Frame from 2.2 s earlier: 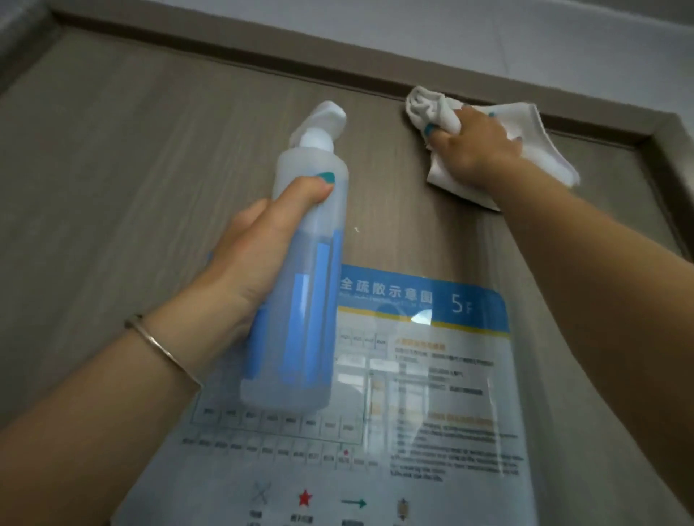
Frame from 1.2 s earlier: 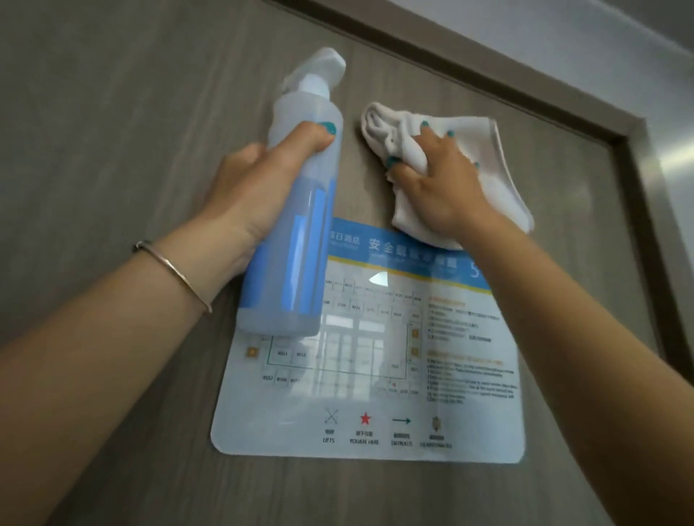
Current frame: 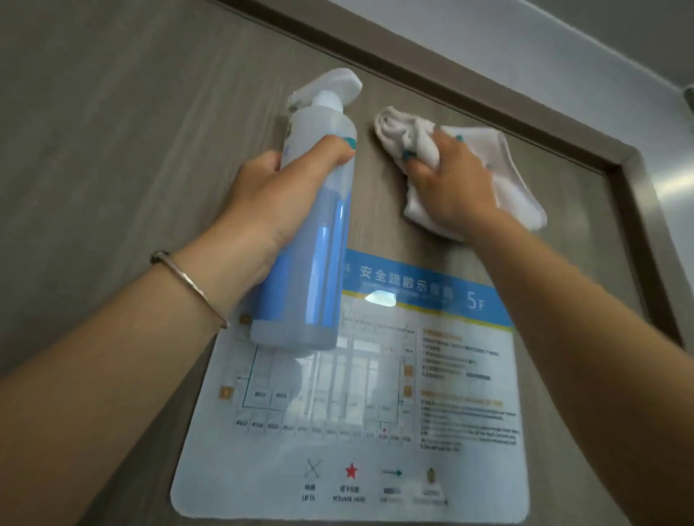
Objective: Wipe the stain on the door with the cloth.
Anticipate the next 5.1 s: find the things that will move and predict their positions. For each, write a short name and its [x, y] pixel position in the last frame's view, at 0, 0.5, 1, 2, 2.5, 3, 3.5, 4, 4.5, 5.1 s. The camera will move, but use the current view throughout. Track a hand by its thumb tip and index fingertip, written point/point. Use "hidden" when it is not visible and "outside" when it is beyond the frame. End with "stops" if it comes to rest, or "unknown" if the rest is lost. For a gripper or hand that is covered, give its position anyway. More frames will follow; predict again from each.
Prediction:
translucent spray bottle with blue label: [310, 217] [305, 221] [221, 178] outside outside outside outside outside outside outside
white folded cloth: [460, 174] [446, 184] [420, 179] [336, 107] [253, 200] [309, 86] [221, 149] [198, 28] [120, 139] [119, 54]
left hand: [347, 137]/[328, 172] [339, 141]/[326, 178] [242, 87]/[263, 96] [23, 33]/[18, 76] outside outside/[22, 103] outside outside outside outside
right hand: [407, 155]/[416, 135] [399, 161]/[409, 160] [364, 159]/[374, 131] [266, 69]/[289, 59] [159, 186]/[187, 149] [238, 44]/[269, 41] [131, 120]/[160, 81] outside outside/[2, 63] outside

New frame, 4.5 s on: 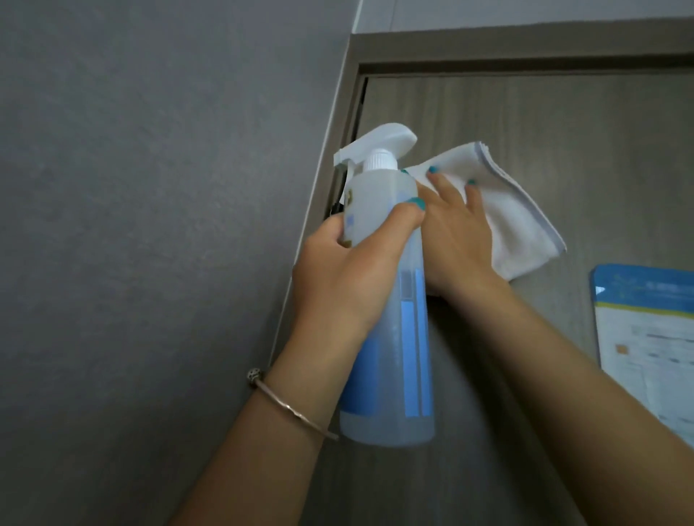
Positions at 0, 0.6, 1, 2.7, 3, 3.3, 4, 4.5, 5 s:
translucent spray bottle with blue label: [385, 287] [338, 335] [327, 367] hidden outside outside outside outside outside
white folded cloth: [477, 215] [444, 149] [436, 365] hidden outside outside outside outside outside
left hand: [418, 201]/[397, 219] [384, 258]/[364, 277] [391, 279]/[357, 296] unknown
right hand: [386, 228]/[394, 182] [369, 155]/[381, 119] [336, 389]/[346, 327] unknown

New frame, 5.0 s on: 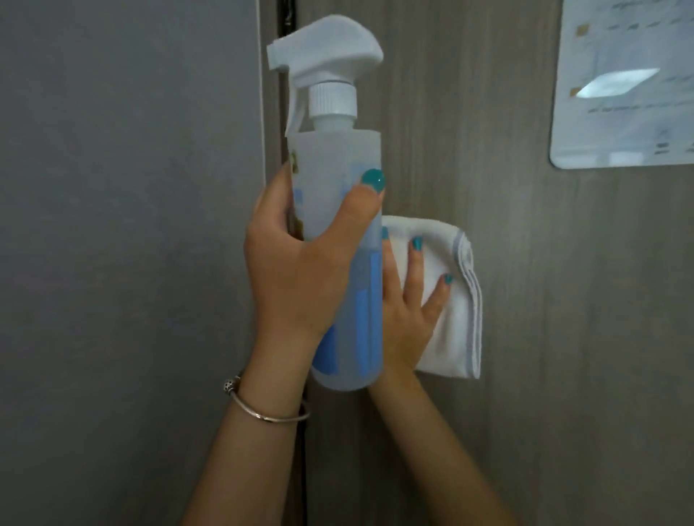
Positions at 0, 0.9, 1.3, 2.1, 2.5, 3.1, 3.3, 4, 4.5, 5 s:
translucent spray bottle with blue label: [339, 215] outside outside outside outside outside outside outside outside outside
white folded cloth: [418, 295] outside outside outside outside outside outside outside outside outside
left hand: [365, 180]/[343, 170] outside outside outside outside outside outside outside outside outside
right hand: [347, 279]/[372, 235] outside outside outside outside outside outside outside outside outside

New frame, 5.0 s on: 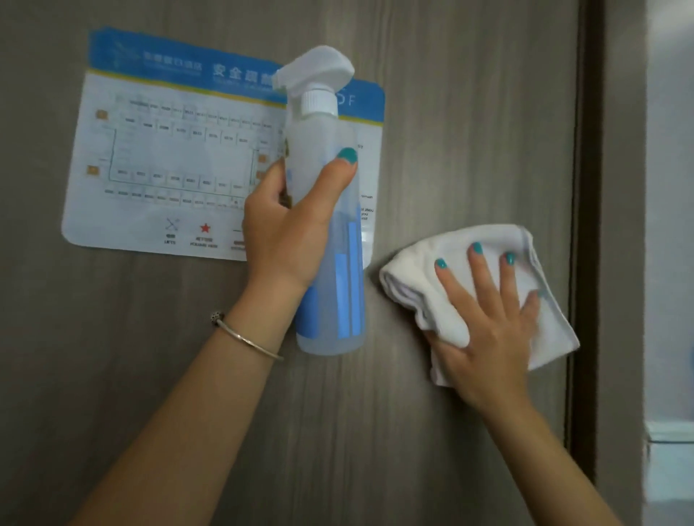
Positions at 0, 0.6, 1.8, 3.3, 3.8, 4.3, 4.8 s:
translucent spray bottle with blue label: [324, 208] [348, 229] outside outside hidden outside outside
white folded cloth: [483, 302] [533, 341] [1, 293] outside outside outside outside
left hand: [343, 155]/[336, 157] [373, 170]/[366, 169] outside unknown
right hand: [424, 319]/[435, 261] [483, 344]/[502, 293] outside outside outside outside outside

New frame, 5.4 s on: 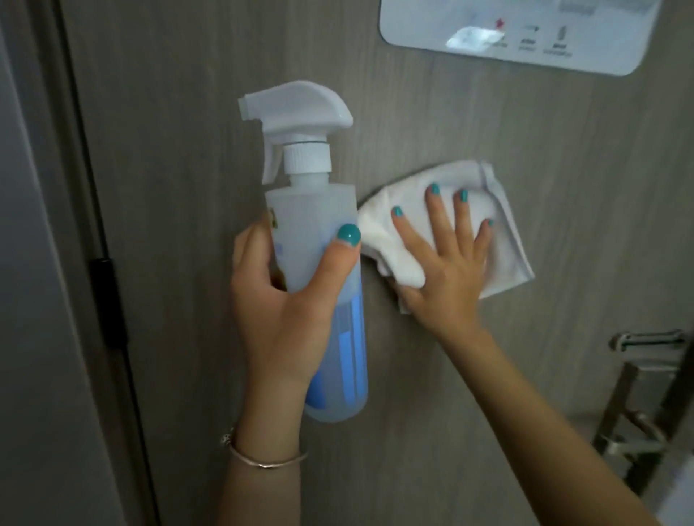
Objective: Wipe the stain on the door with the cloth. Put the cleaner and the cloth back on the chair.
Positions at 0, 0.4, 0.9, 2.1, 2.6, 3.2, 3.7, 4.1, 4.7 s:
translucent spray bottle with blue label: [321, 262] [334, 319] [385, 249] [437, 173] [427, 123] [67, 218] hidden hidden hidden
white folded cloth: [447, 233] [443, 298] [598, 264] outside [559, 146] [363, 189] outside hidden hidden
left hand: [346, 234]/[319, 229] [368, 296]/[329, 265] [425, 222]/[378, 201] [470, 146]/[426, 138] [460, 82]/[421, 81] [119, 139]/[75, 127] unknown
right hand: [388, 254]/[404, 206] [386, 319]/[397, 274] [545, 279]/[565, 231] [688, 169]/outside [497, 149]/[519, 101] [319, 181]/[387, 102] unknown

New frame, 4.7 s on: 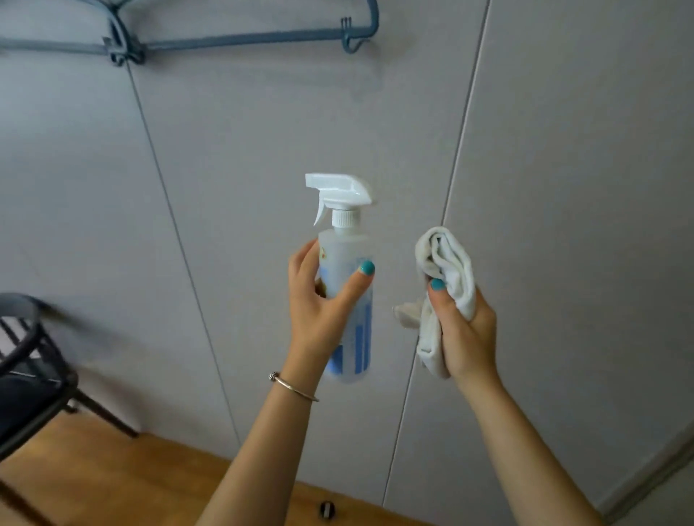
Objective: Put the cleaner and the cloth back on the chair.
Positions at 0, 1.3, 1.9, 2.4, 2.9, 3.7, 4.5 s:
translucent spray bottle with blue label: [346, 282] outside outside outside outside outside outside
white folded cloth: [441, 295] outside outside outside outside outside outside
left hand: [369, 269]/[339, 236] outside outside outside outside outside outside
right hand: [432, 285]/[437, 268] outside outside outside outside outside outside/[13, 383]

